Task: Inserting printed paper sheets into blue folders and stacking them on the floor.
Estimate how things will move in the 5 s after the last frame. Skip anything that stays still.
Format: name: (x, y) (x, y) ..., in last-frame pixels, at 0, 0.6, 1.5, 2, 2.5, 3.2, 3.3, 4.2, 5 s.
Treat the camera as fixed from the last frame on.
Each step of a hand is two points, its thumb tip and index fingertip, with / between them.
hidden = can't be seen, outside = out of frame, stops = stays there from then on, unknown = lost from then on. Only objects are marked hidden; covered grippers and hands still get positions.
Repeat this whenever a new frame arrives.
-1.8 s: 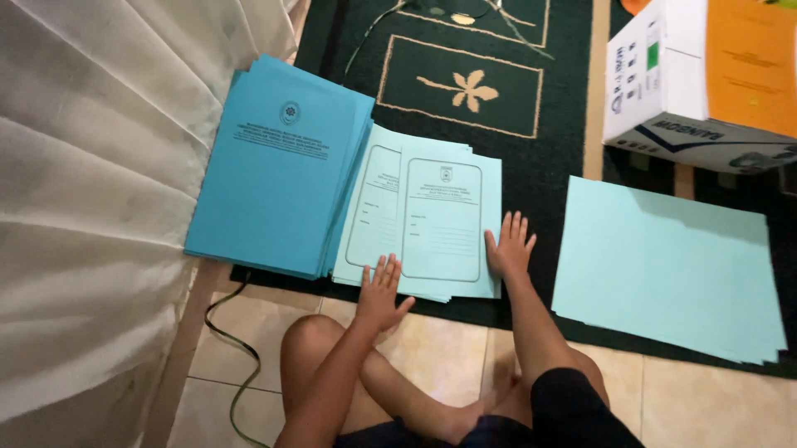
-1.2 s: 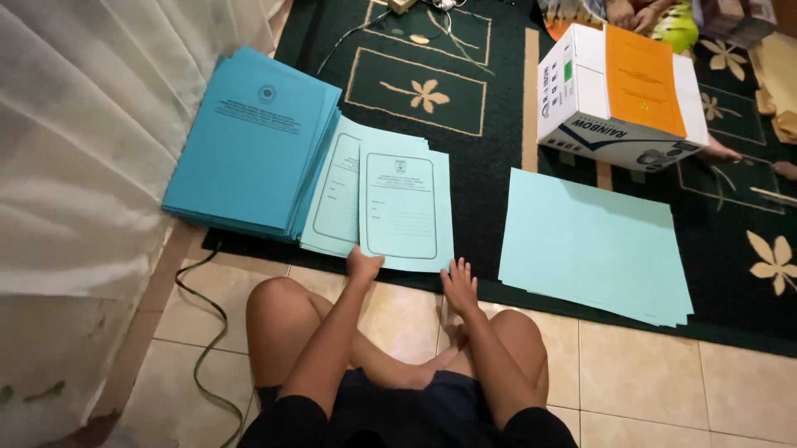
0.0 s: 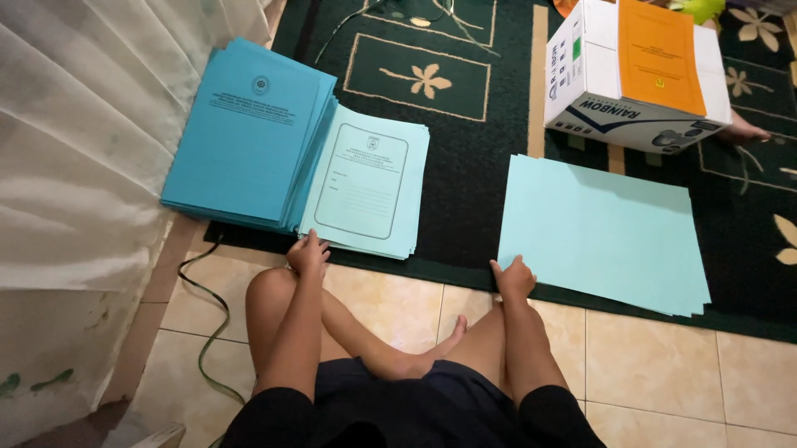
light blue printed folder sheet: (601, 233) (584, 229) (399, 185) (395, 205) (398, 209) (395, 204) stops
left hand: (311, 228)/(310, 235) (316, 228)/(313, 234) (356, 241)/(347, 239) (375, 259)/(360, 240) (387, 188)/(366, 171) (371, 245)/(354, 217) (368, 256)/(353, 228) (359, 268)/(353, 234) (359, 252)/(355, 227)
right hand: (489, 262)/(514, 262) (500, 249)/(499, 248) (442, 250)/(439, 251) (404, 254)/(419, 235) (396, 262)/(413, 238) (395, 262)/(412, 237) (397, 257)/(414, 233) (358, 164)/(369, 151) (423, 273)/(448, 248)

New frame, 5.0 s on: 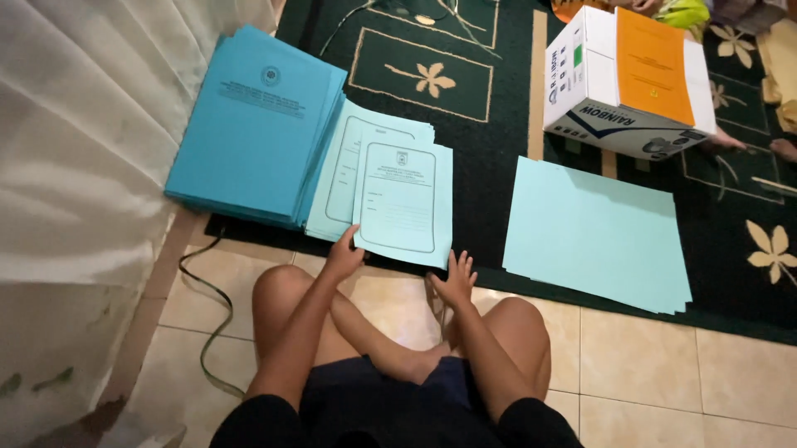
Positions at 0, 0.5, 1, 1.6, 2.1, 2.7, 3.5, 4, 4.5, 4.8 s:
light blue printed folder sheet: (403, 200) (392, 193) (336, 174) stops
light blue printed folder sheet: (595, 233) (595, 233) (595, 233) (595, 233) (599, 241) (505, 203) (431, 212) (397, 197) stops
left hand: (363, 252)/(359, 226) (347, 235)/(343, 238) (316, 224)/(308, 231) (314, 229)/(312, 236) (313, 230)/(310, 234) (408, 267)/(388, 247) (388, 259)/(388, 245) (358, 258)/(354, 243) (357, 257)/(352, 250) (358, 258)/(350, 249)
right hand: (427, 274)/(451, 250) (437, 260)/(447, 252) (497, 250)/(522, 244) (499, 267)/(527, 263) (519, 266)/(517, 274) (459, 196)/(455, 198) (451, 272)/(452, 270) (361, 260)/(358, 239) (342, 172)/(342, 156) (361, 167)/(364, 149)

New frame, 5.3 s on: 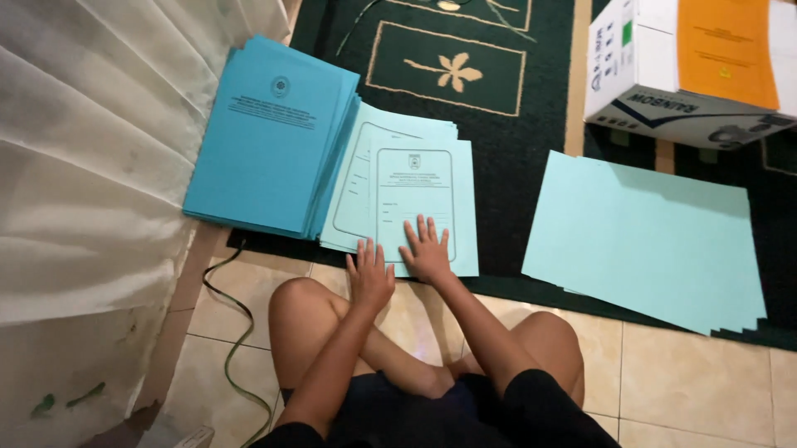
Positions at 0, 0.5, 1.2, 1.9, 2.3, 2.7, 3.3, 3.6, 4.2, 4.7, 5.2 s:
light blue printed folder sheet: (422, 208) (423, 209) (428, 222) (390, 185) (389, 181) (358, 176) stops
light blue printed folder sheet: (643, 240) (643, 240) (643, 240) (643, 240) (643, 240) (643, 240) (643, 240) (646, 240) (613, 237) (399, 191) (419, 181)
left hand: (392, 266)/(380, 247) (404, 201)/(388, 182) (422, 297)/(430, 256) (363, 250)/(364, 221) (364, 238)/(362, 211) (395, 258)/(360, 220) (399, 257)/(359, 222) (392, 247)/(366, 226) (408, 268)/(401, 240) (366, 218)/(369, 211) (376, 222)/(363, 216)
right hand: (400, 248)/(405, 223) (426, 308)/(422, 274) (473, 264)/(485, 257) (529, 253)/(561, 254) (518, 260)/(556, 259) (526, 259)/(557, 258) (534, 271)/(534, 273) (542, 268)/(540, 271) (529, 243)/(540, 240) (380, 316)/(378, 316) (486, 235)/(493, 230)

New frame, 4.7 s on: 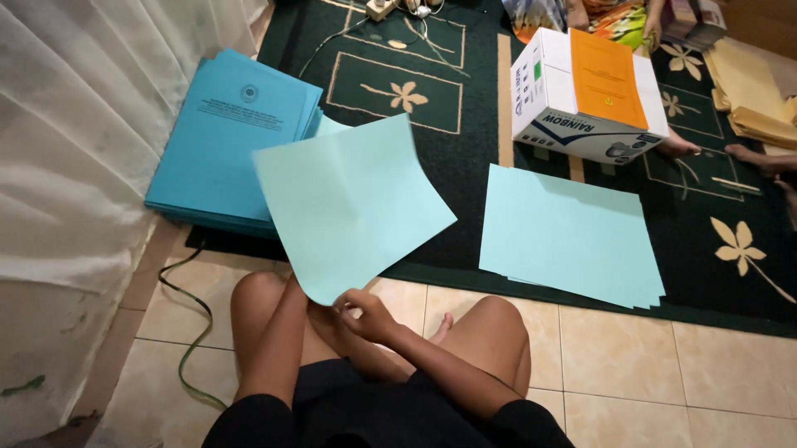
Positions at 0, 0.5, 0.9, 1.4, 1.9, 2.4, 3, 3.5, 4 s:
light blue printed folder sheet: (352, 205) (369, 199) (366, 224) (368, 222) (377, 219) (377, 223) (378, 221) (371, 220) (365, 224)
left hand: (322, 232)/(325, 228) (332, 231)/(319, 230) (330, 245)/(323, 232) (325, 241)/(322, 223) (338, 262)/(337, 236) (339, 264)/(335, 238) (351, 275)/(342, 252) (354, 270)/(342, 250) (361, 218)/(343, 198)
right hand: (339, 310)/(337, 309) (433, 239)/(439, 235) (416, 276)/(420, 273) (350, 280)/(345, 261) (334, 199)/(328, 179) (377, 205)/(390, 189) (410, 283)/(416, 271) (380, 283)/(406, 264) (372, 294)/(401, 269)

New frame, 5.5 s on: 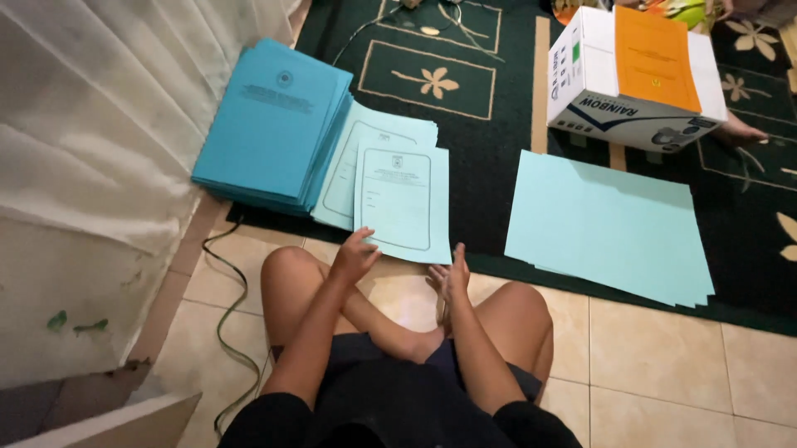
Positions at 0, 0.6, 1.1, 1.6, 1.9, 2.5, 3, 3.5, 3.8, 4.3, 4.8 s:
light blue printed folder sheet: (401, 202) (379, 194) (376, 173) (361, 157) stops
light blue printed folder sheet: (605, 227) (605, 227) (605, 227) (605, 227) (605, 227) (605, 227) (603, 220) (469, 157) (414, 144) (409, 181) (401, 181)
left hand: (381, 252)/(377, 249) (367, 232)/(368, 240) (356, 226)/(357, 229) (351, 225)/(351, 229) (352, 222)/(351, 228) (361, 226)/(358, 232) (363, 226)/(361, 232) (397, 234)/(392, 241) (358, 197)/(377, 214) (370, 220)/(369, 222) (376, 237)/(365, 219)
right hand: (463, 242)/(456, 250) (412, 255)/(427, 236) (457, 219)/(471, 211) (487, 243)/(517, 242) (504, 250)/(527, 251) (498, 245)/(522, 242) (523, 240)/(522, 234) (426, 170)/(423, 167) (446, 185)/(448, 181) (432, 240)/(431, 233) (373, 232)/(379, 216)

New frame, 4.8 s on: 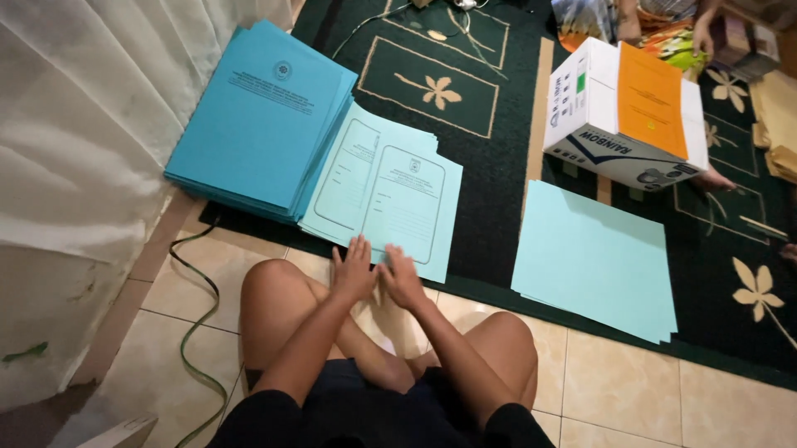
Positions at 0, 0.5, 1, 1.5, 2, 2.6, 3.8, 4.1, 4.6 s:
light blue printed folder sheet: (411, 209) (412, 204) (408, 203) (415, 214) (423, 228) (423, 229) (381, 183) stops
light blue printed folder sheet: (593, 259) (593, 259) (593, 259) (593, 259) (593, 259) (593, 259) (593, 259) (581, 257) (509, 235)
left hand: (379, 266)/(368, 244) (387, 284)/(370, 246) (384, 286)/(366, 240) (390, 294)/(373, 250) (381, 275)/(357, 252) (386, 267)/(379, 267) (336, 235)/(312, 232) (358, 242)/(353, 233) (383, 252)/(377, 245)
right hand: (379, 264)/(386, 246) (352, 198)/(367, 181) (363, 154)/(377, 140) (422, 234)/(442, 223) (444, 295)/(463, 284) (427, 303)/(441, 295) (496, 272)/(527, 277) (495, 269)/(504, 276) (455, 232)/(455, 227)

